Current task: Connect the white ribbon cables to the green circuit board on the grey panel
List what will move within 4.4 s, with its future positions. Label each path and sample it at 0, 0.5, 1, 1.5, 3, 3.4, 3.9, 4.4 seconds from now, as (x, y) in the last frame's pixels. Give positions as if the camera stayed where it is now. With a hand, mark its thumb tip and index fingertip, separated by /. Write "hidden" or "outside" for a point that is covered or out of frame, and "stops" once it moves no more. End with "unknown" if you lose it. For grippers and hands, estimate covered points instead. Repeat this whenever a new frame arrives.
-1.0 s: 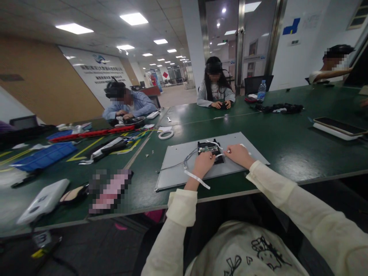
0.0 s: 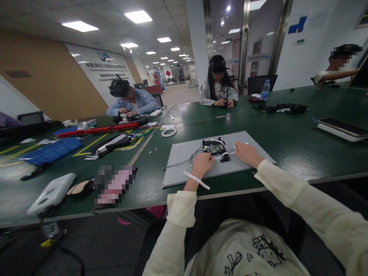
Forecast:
long white tape strip: (197, 179) (195, 165) (197, 152) (191, 151) (192, 158) (191, 159) (196, 155) (196, 155)
left hand: (211, 158)/(210, 162) (209, 137)/(209, 145) (188, 143)/(188, 146) (192, 159)/(187, 146) (193, 157)/(194, 151) (199, 161)/(194, 150) (196, 154)/(190, 144) (184, 148)/(181, 140)
right hand: (238, 148)/(237, 147) (212, 159)/(210, 170) (207, 159)/(207, 165) (196, 157)/(195, 159) (196, 160)/(196, 165) (205, 171)/(201, 164) (231, 174)/(220, 156) (233, 174)/(224, 157)

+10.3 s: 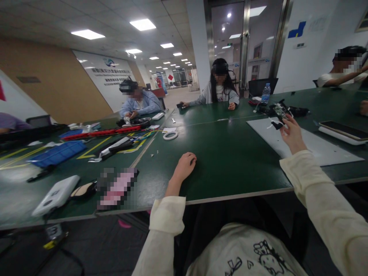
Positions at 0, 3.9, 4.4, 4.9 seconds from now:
green circuit board on black bracket: (279, 112) (215, 153) (217, 152) (218, 151)
long white tape strip: (269, 126) hidden (187, 155) (189, 155)
left hand: (194, 160)/(197, 161) (207, 149)/(206, 147) unknown

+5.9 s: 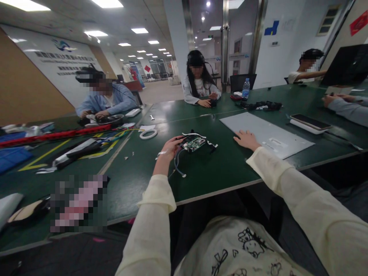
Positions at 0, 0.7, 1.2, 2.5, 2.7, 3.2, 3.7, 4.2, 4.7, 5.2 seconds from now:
grey flat panel: (262, 133) (236, 136) (236, 138) (210, 157) (200, 160) stops
green circuit board on black bracket: (195, 143) (189, 148) (189, 152) (176, 145) (184, 145) (207, 149) (204, 149) stops
long white tape strip: (161, 153) (153, 157) (154, 159) (129, 146) (144, 144) (181, 145) (179, 152) (183, 157) (183, 155) (183, 159)
short white tape strip: (213, 145) (210, 147) (219, 130) (211, 151) (224, 134) (238, 132) (231, 129) (228, 130) (228, 129) (218, 129)
curved white tape strip: (194, 134) (190, 138) (192, 140) (183, 132) (193, 133) (211, 142) (208, 142) stops
left hand: (183, 141)/(183, 136) (178, 144)/(178, 139) (180, 146)/(179, 141) (166, 136)/(168, 130) (177, 136)/(179, 130) (203, 143)/(201, 138) (201, 149)/(199, 142) (206, 157)/(204, 146) stops
right hand: (234, 137)/(235, 132) (215, 147)/(209, 143) (217, 130)/(215, 131) (209, 155)/(198, 159) (221, 140)/(212, 141) (237, 136)/(233, 132) (229, 132)/(225, 131) (226, 133)/(222, 133) (226, 133)/(222, 134) (219, 134)/(216, 135)

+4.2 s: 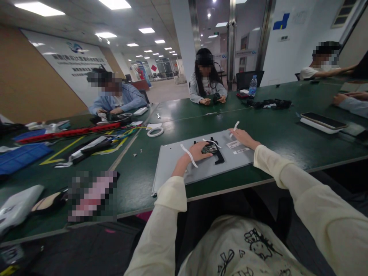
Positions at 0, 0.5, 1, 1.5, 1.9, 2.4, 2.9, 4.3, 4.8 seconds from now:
short white tape strip: (235, 128) (235, 127) (225, 127) (216, 134) (219, 132) (219, 133) (219, 136) hidden (218, 129)
curved white tape strip: (213, 141) (213, 141) (213, 142) (211, 141) (211, 141) (211, 141) (211, 141) hidden (207, 134)
right hand: (233, 131)/(228, 131) (232, 131)/(228, 132) (226, 132)/(222, 133) (220, 138)/(219, 142) (219, 139)/(218, 143) (221, 138)/(220, 140) (215, 139)/(217, 139) unknown

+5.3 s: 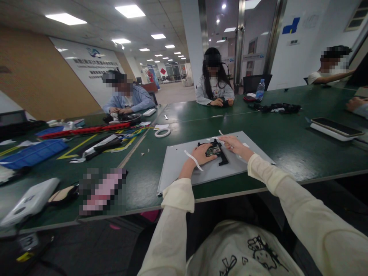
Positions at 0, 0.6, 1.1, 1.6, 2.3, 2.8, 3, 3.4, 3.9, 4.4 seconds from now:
long white tape strip: (193, 159) (195, 151) (197, 155) stops
short white tape strip: (221, 133) (218, 135) (218, 135) (219, 134) (218, 138) (216, 141) (216, 141) (216, 141) (220, 142) (217, 142)
left hand: (216, 156)/(212, 145) (202, 139)/(208, 133) (205, 145)/(210, 139) (205, 146)/(209, 137) (207, 147)/(211, 143) stops
right hand: (218, 139)/(222, 140) (215, 140)/(221, 141) (216, 141)/(223, 142) (216, 140)/(222, 140) (219, 143)/(224, 144) (221, 145)/(223, 148) (221, 145)/(224, 148) (221, 147)/(223, 149) (223, 141)/(224, 145) (225, 147)/(226, 149)

